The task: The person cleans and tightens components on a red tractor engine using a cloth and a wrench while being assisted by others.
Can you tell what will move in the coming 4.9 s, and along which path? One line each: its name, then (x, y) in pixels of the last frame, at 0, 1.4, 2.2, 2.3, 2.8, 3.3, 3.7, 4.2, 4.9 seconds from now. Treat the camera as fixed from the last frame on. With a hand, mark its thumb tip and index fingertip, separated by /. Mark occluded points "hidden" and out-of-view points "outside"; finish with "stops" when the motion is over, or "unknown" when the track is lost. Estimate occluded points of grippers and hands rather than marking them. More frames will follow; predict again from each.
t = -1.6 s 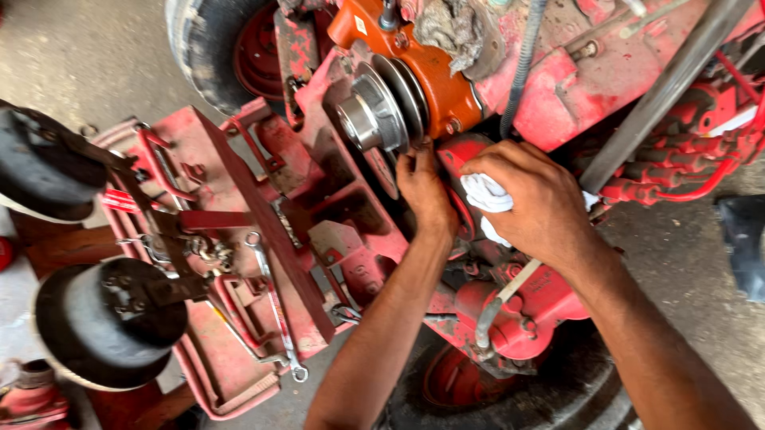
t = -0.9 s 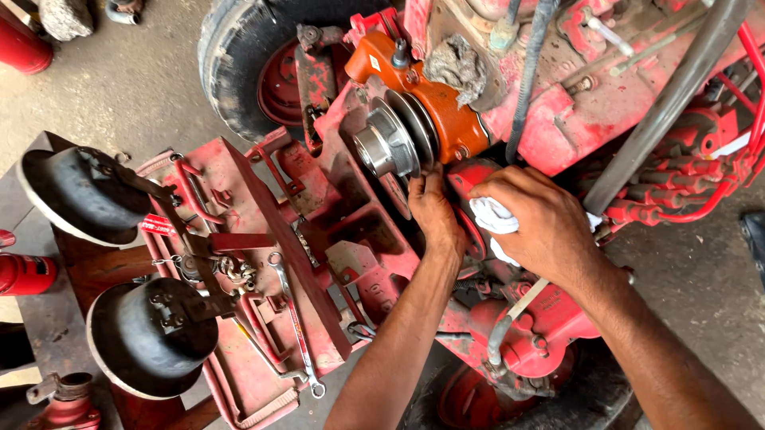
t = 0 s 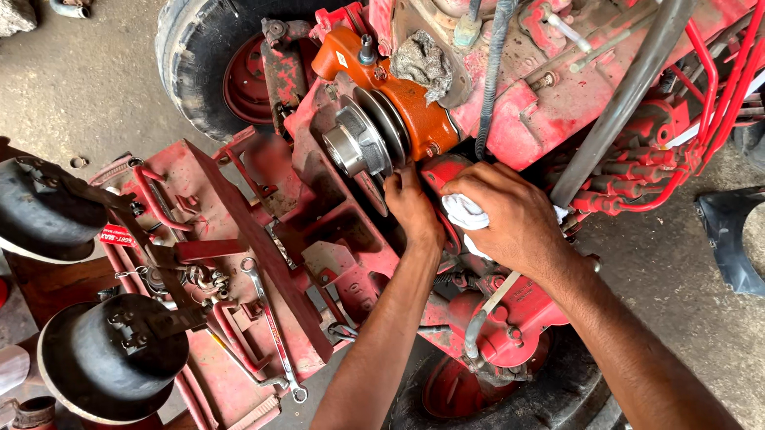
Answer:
white cloth: (466, 216) (464, 203) (482, 199) (479, 199) (539, 197) (291, 417) (233, 375) outside outside
double-ended ring wrench: (274, 330) (274, 330) (274, 330) (274, 330) (274, 330) (274, 330) (278, 334) outside outside
left hand: (406, 164)/(412, 172) (411, 156)/(417, 155) (425, 147)/(426, 145) (422, 150)/(419, 143) (412, 152)/(408, 140) (245, 403)/(268, 407) (197, 424)/(165, 383) outside (454, 389)/(473, 407)
right hand: (457, 218)/(452, 190) (454, 198)/(440, 175) (470, 201)/(454, 173) (473, 203)/(455, 173) (522, 187)/(528, 162) (366, 377)/(373, 361) (312, 359)/(318, 328) outside outside

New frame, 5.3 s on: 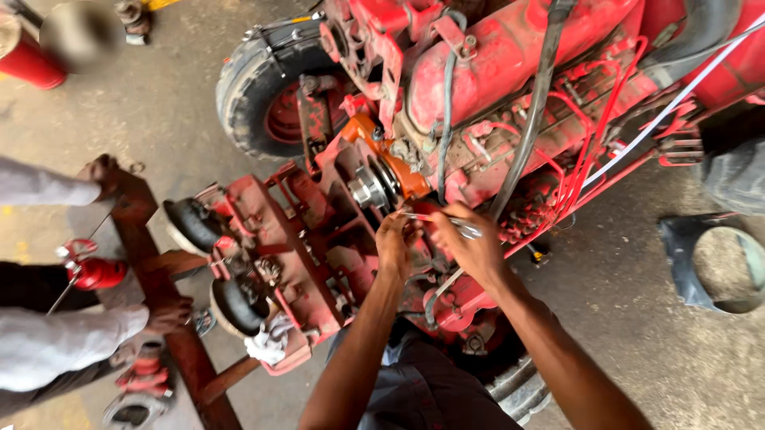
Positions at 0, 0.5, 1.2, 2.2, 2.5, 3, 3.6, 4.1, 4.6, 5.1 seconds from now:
double-ended ring wrench: (440, 221) (382, 174) (421, 236) (383, 186) (421, 238) (409, 199) (424, 234) (381, 171) (418, 219) (422, 223)
left hand: (403, 213)/(406, 211) (403, 203)/(403, 207) (399, 208)/(404, 204) (401, 197)/(406, 196) (397, 197)/(403, 200) (403, 202)/(406, 199) (402, 193)/(408, 189) (403, 191)/(405, 192) (400, 190)/(406, 188) (404, 188)/(410, 186)
right hand: (437, 217)/(437, 225) (375, 164)/(385, 157) (422, 268)/(430, 252) (372, 168)/(402, 178) (427, 279)/(440, 277) (401, 204)/(426, 210) (432, 282)/(441, 278) (373, 162)/(383, 150) (417, 243)/(433, 242) (422, 230)/(426, 214)

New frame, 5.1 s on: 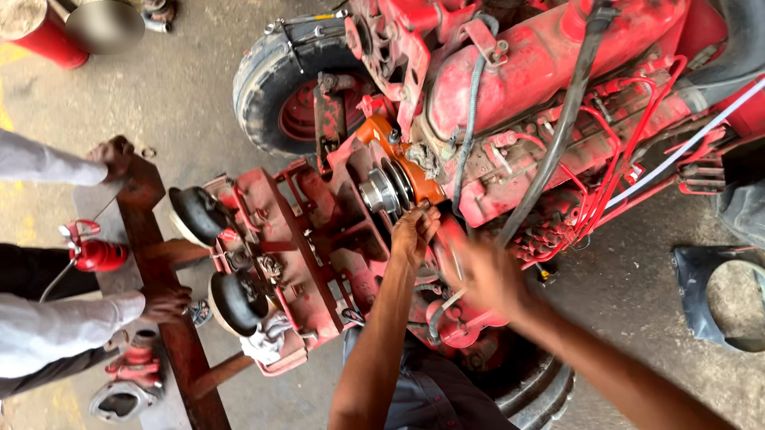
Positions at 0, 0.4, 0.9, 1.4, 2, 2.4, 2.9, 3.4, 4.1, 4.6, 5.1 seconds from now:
double-ended ring wrench: (445, 248) (439, 259) (415, 189) (447, 247) (455, 258) (415, 187) (401, 175) (443, 260) (409, 178) (411, 184) (442, 248)
left hand: (420, 208)/(425, 205) (413, 208)/(425, 203) (426, 213)/(431, 213) (418, 211)/(425, 211) (421, 212)/(428, 207) (418, 212)/(421, 211) (421, 215)/(426, 214) (413, 215)/(421, 211) (423, 223)/(427, 221) (427, 219)/(433, 216) (417, 214)/(425, 211)
right hand: (444, 257)/(448, 240) (446, 312)/(453, 307) (396, 174)/(418, 178) (452, 268)/(463, 270) (465, 298)/(478, 295) (402, 173)/(438, 187) (365, 130)/(382, 129) (444, 319)/(464, 318) (388, 140)/(399, 140) (385, 142)/(392, 142) (442, 288)/(447, 285)

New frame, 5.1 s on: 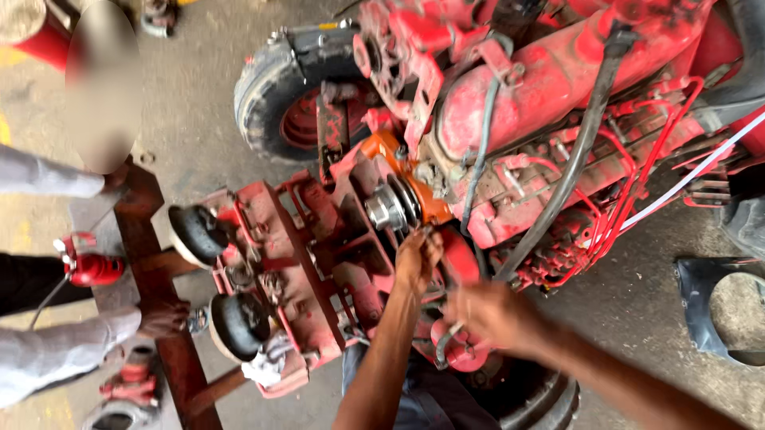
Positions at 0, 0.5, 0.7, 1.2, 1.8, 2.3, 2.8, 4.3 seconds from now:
double-ended ring wrench: (446, 270) (407, 199) (452, 267) (446, 265) (430, 225) (460, 275) (425, 220) (461, 272)
right hand: (449, 315)/(454, 311) (388, 173)/(398, 169) (459, 324)/(461, 319) (456, 320)/(457, 311) (425, 225)/(432, 216) (470, 339)/(479, 333) (412, 225)/(426, 219) (470, 338)/(470, 332)

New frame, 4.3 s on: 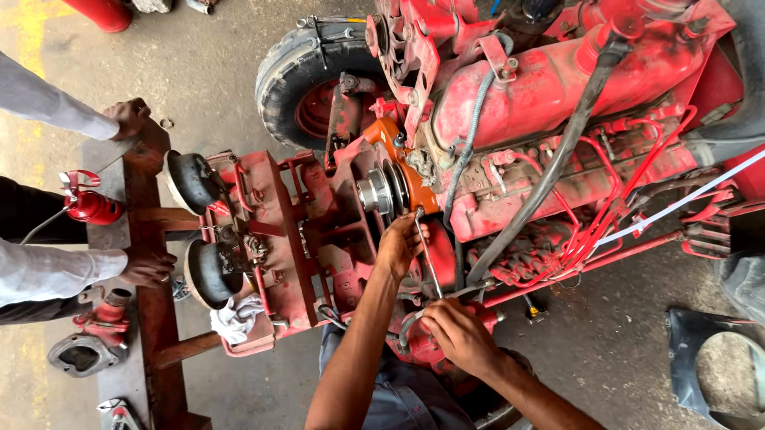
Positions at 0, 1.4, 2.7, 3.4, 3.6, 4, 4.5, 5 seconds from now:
double-ended ring wrench: (430, 263) (405, 187) (366, 229) (309, 151) (309, 149) (303, 153) (321, 166) (308, 168)
left hand: (411, 215)/(415, 216) (410, 218)/(416, 225) (308, 210)/(322, 208) (345, 195)/(350, 190) (346, 197)/(351, 195) stops
right hand: (425, 323)/(426, 318) (386, 165)/(389, 159) (396, 247)/(395, 230) (283, 118)/(277, 102) (284, 112)/(278, 102) (278, 113)/(270, 95) (291, 121)/(282, 109) (286, 135)/(282, 130)

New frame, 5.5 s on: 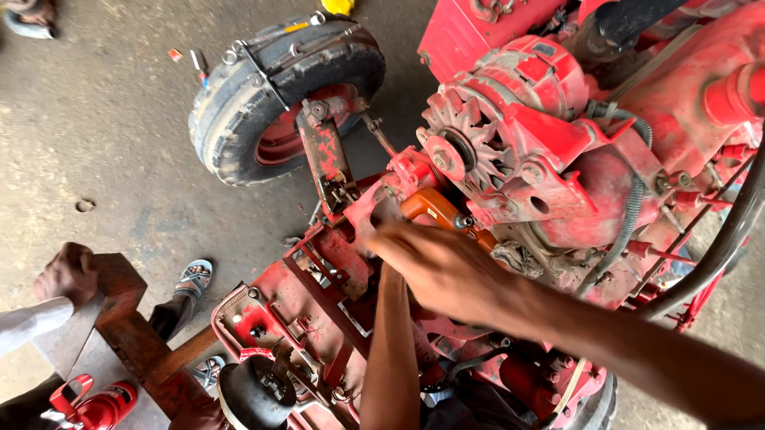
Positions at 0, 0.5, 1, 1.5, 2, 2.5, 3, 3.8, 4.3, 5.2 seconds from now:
double-ended ring wrench: (430, 259) (544, 324) (608, 377) (517, 398) (518, 381) (515, 370) (506, 362) (498, 363) stops
silver grooved pulley: (454, 276) (454, 276) (454, 276) (458, 261) (461, 246) (466, 241) (465, 250) (461, 253) (471, 262) (471, 265)
left hand: (428, 221)/(436, 223) (442, 233)/(447, 233) (440, 233)/(430, 235) (428, 246)/(437, 255) (426, 248)/(453, 256) (428, 251)/(454, 261) (430, 248)/(445, 250) (426, 250)/(451, 271) (445, 260)/(438, 251) (461, 265)/(429, 254)
right hand: (403, 260)/(375, 245) (598, 339)/(601, 307) (629, 354)/(633, 333) (520, 318)/(517, 318) (521, 307)/(519, 305) (520, 300)/(520, 302) (512, 299)/(510, 298) (498, 296)/(501, 296) (499, 295)/(497, 294) (493, 294)/(492, 293)

